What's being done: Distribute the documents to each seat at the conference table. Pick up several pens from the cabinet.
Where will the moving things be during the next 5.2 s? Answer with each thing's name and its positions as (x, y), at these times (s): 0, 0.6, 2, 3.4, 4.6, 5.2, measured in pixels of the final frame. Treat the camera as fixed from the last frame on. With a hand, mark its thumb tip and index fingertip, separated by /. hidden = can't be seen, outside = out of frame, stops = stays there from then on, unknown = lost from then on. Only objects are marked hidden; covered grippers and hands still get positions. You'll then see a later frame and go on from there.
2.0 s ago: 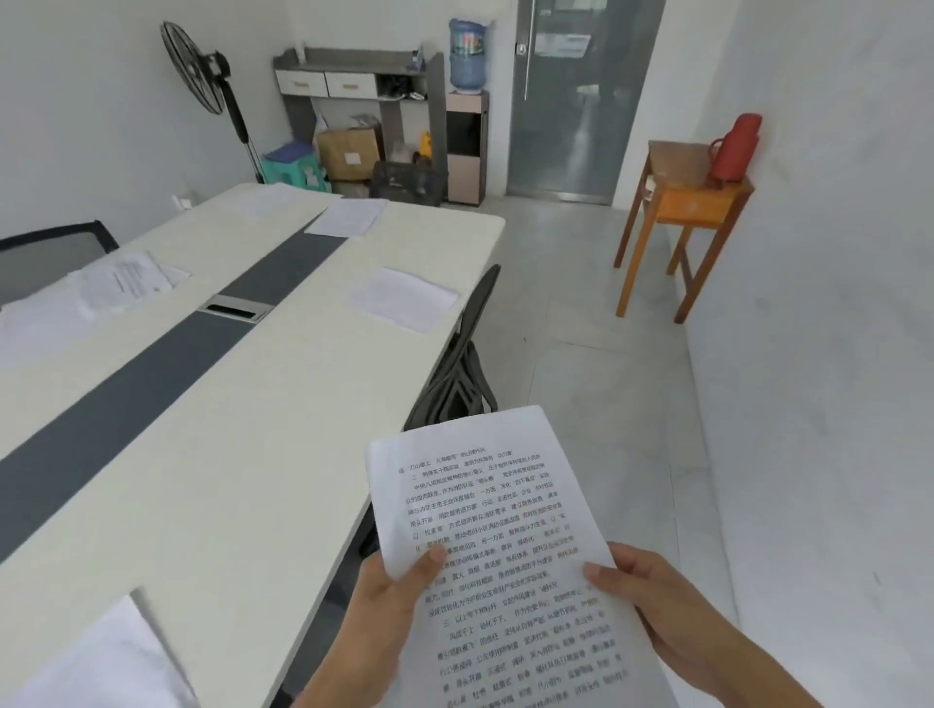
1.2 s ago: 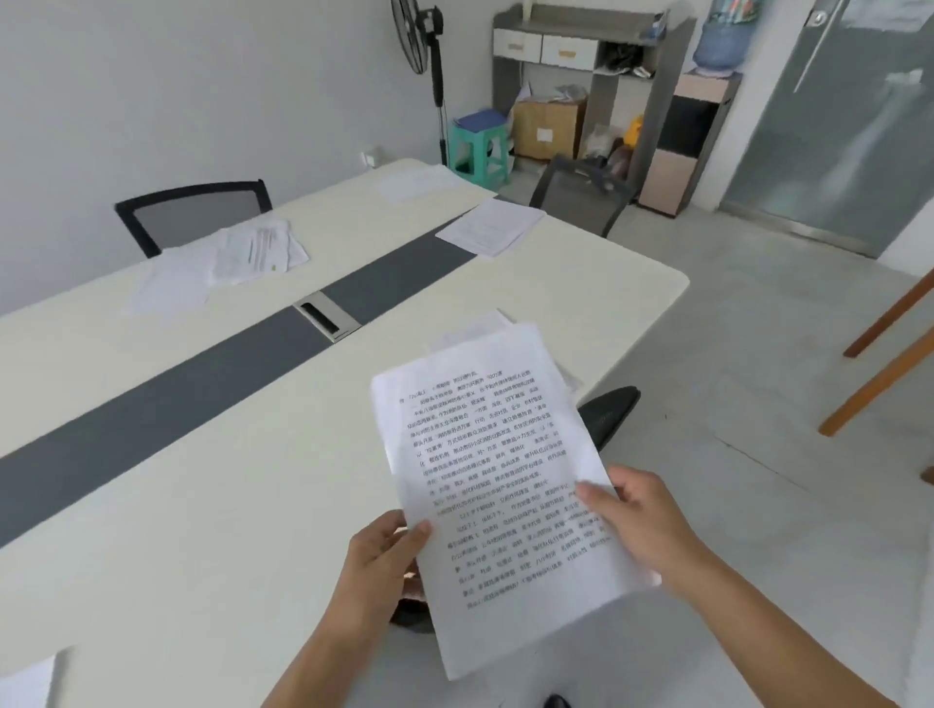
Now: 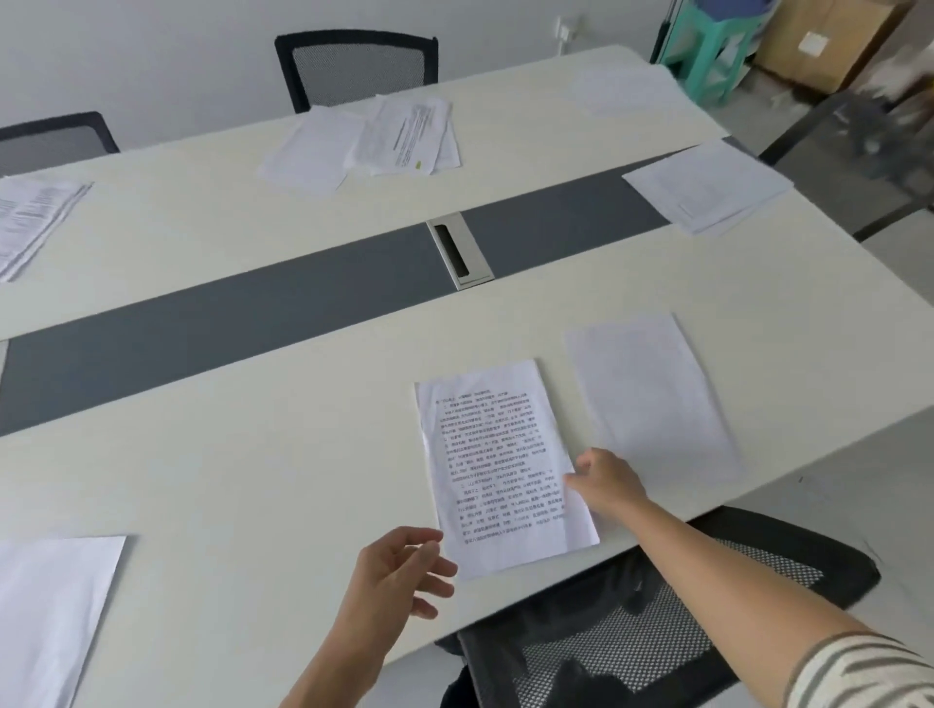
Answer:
left hand: (431, 548)/(446, 545) (790, 552)/(807, 549) outside outside outside outside
right hand: (568, 476)/(577, 476) outside outside outside outside outside

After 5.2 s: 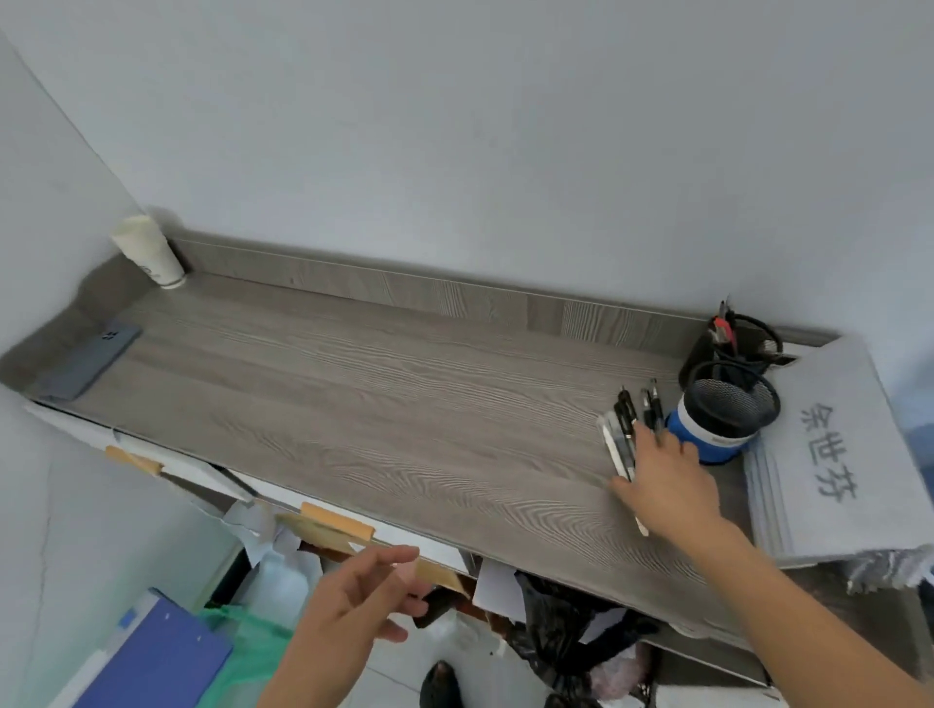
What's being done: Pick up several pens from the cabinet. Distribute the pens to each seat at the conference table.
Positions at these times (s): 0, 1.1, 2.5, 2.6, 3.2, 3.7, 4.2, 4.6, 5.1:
white pen: (613, 450) (465, 484) hidden hidden hidden hidden hidden hidden hidden
black and white click pen: (625, 426) (466, 481) hidden hidden hidden hidden hidden hidden hidden
black capped pen: (632, 415) (459, 469) hidden hidden hidden hidden hidden hidden hidden
clear pen with black grip and clip: (648, 413) (462, 486) hidden hidden hidden hidden hidden hidden hidden
cream and orange pen: (622, 470) (469, 505) hidden hidden hidden hidden hidden hidden hidden
clear capped gel pen with black grip: (657, 406) (471, 482) hidden hidden hidden hidden hidden hidden hidden
left hand: (404, 577)/(419, 563) (455, 399)/(457, 377) unknown
right hand: (610, 476)/(640, 426) (484, 534)/(482, 525) unknown

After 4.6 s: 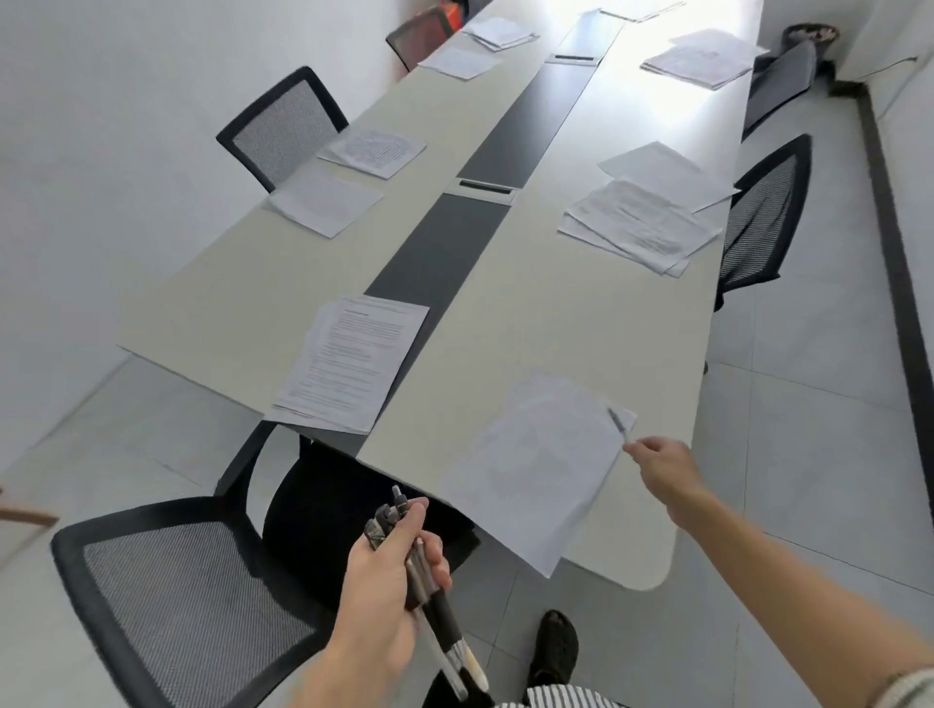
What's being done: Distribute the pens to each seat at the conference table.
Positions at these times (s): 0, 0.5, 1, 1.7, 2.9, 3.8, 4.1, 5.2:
white pen: (620, 426) (572, 365) (572, 358) (653, 343) hidden hidden hidden hidden
black and white click pen: (430, 591) (387, 487) (480, 398) (784, 473) outside (862, 110) (785, 110) (691, 145)
black capped pen: (417, 584) (377, 479) (440, 401) (708, 471) outside (841, 131) (801, 91) (769, 78)
clear pen with black grip and clip: (426, 620) (379, 486) (434, 409) (699, 485) outside (867, 127) (826, 87) (793, 70)
cream and orange pen: (458, 650) (405, 509) (445, 423) (712, 510) outside (887, 133) (846, 92) (806, 72)
clear capped gel pen with black grip: (409, 577) (371, 462) (436, 382) (706, 454) outside (849, 117) (811, 81) (773, 65)
left hand: (425, 506)/(431, 504) (389, 413)/(395, 433) (476, 349)/(468, 357) (760, 416)/(755, 427) outside (839, 91)/(836, 104) (788, 57)/(802, 68) (745, 46)/(760, 58)
right hand: (629, 442)/(623, 454) (597, 377)/(590, 376) (593, 374)/(602, 369) (813, 511)/(795, 527) outside (892, 113)/(892, 122) (806, 107)/(813, 120) (765, 87)/(765, 91)

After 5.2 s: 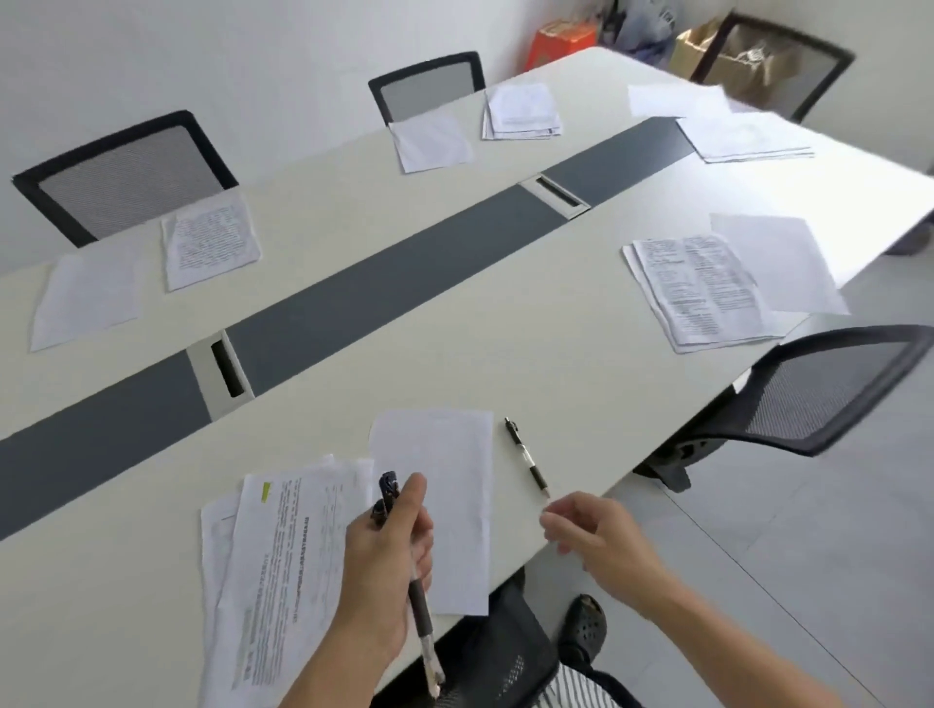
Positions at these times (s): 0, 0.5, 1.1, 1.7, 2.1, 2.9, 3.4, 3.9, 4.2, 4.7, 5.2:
black capped pen: (414, 584) (725, 530) outside outside outside (839, 233) stops
clear pen with black grip and clip: (423, 628) (721, 596) outside outside outside outside outside outside outside outside outside
cream and orange pen: (430, 664) (722, 614) outside outside outside outside outside outside outside outside outside
clear capped gel pen with black grip: (409, 577) (700, 534) outside outside outside outside outside outside outside outside outside
left hand: (426, 475)/(423, 529) (770, 474)/(730, 509) outside outside outside (912, 224)/(921, 236) outside outside outside outside outside
right hand: (542, 518)/(543, 524) (775, 586)/(759, 563) outside outside outside (870, 238)/(865, 240) outside outside outside outside outside

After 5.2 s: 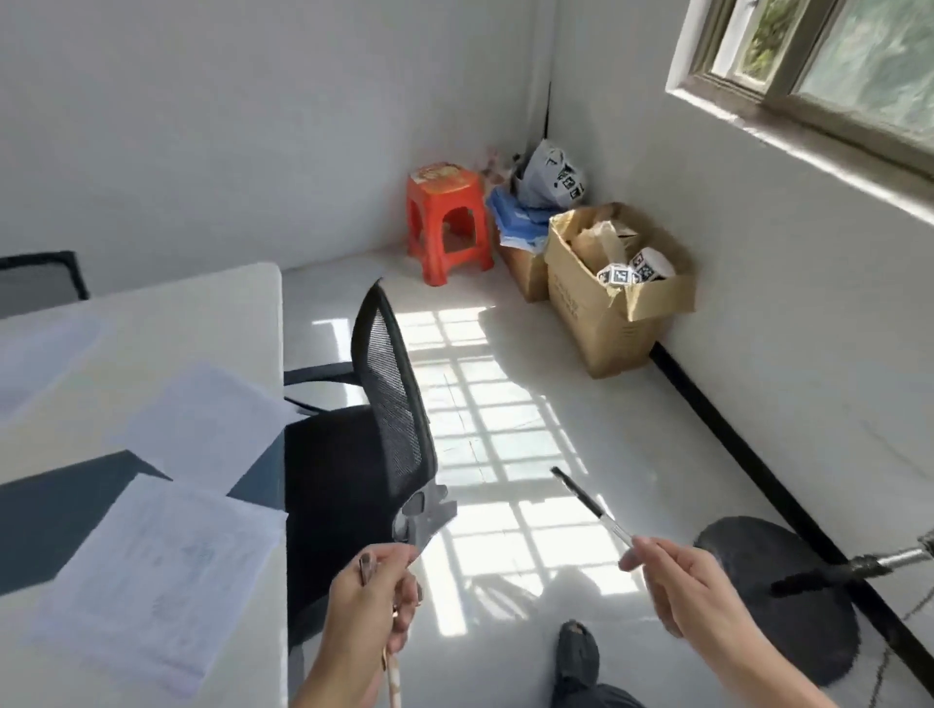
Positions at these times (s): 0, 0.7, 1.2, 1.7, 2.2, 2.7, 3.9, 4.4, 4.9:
clear pen with black grip and clip: (594, 507) (373, 305) (262, 316) (227, 349) (237, 350) stops
cream and orange pen: (393, 674) (338, 490) (297, 449) (333, 408) (304, 334) (321, 228) (191, 129) (85, 148) outside
clear capped gel pen with black grip: (374, 591) (296, 471) (231, 441) (280, 414) (278, 337) (310, 241) (178, 165) (102, 171) (48, 211)
left hand: (412, 555)/(420, 560) (303, 429)/(320, 440) (222, 413)/(234, 409) (257, 414)/(260, 400) (223, 335)/(238, 328) (279, 221)/(287, 220) (146, 152)/(159, 156) (63, 169)/(74, 171) (2, 219)/(10, 223)
right hand: (634, 540)/(622, 579) (410, 312)/(410, 324) (290, 317)/(291, 316) (254, 348)/(253, 346) (262, 313)/(264, 317) (337, 211)/(348, 228) (209, 126)/(218, 132) (107, 140)/(117, 144) outside

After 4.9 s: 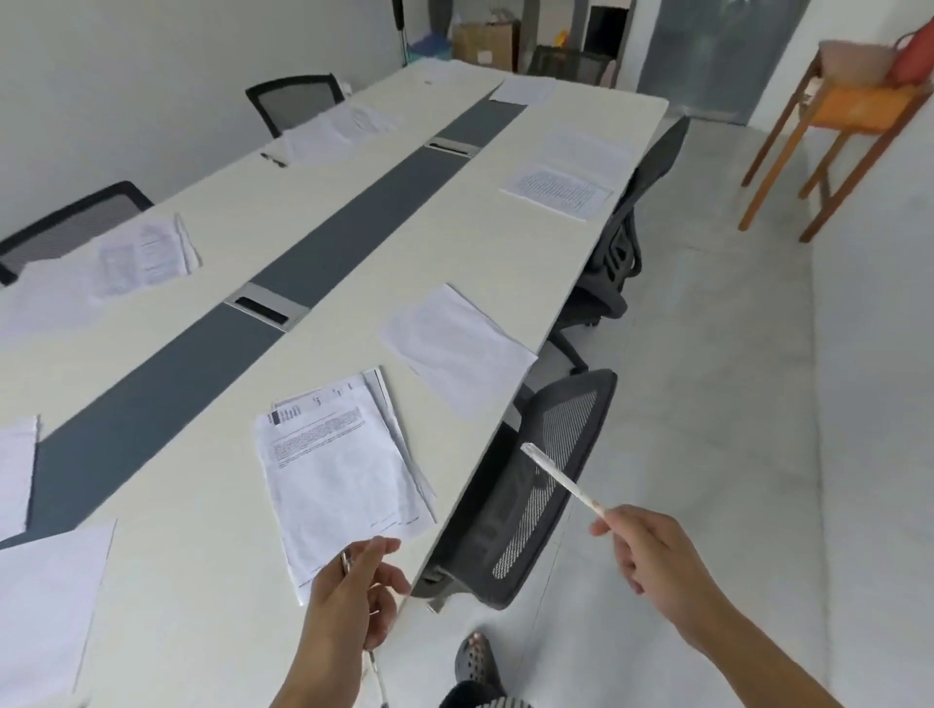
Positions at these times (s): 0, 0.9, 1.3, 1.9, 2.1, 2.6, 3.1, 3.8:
cream and orange pen: (563, 479) (502, 306) (498, 313) stops
clear capped gel pen with black grip: (366, 635) (479, 388) (501, 372) (573, 254) (628, 227) (781, 173) (773, 122) (682, 66)
left hand: (382, 541)/(400, 549) (429, 387)/(448, 393) (439, 379)/(462, 385) (533, 256)/(542, 277) (603, 234)/(605, 252) (714, 200)/(720, 205) (695, 140)/(700, 141) (637, 104)/(640, 105)
right hand: (611, 515)/(593, 545) (519, 308)/(523, 317) (522, 320)/(526, 320) (593, 292)/(588, 305) (643, 268)/(636, 277) (796, 207)/(793, 217) (788, 149)/(783, 160) (688, 87)/(686, 94)

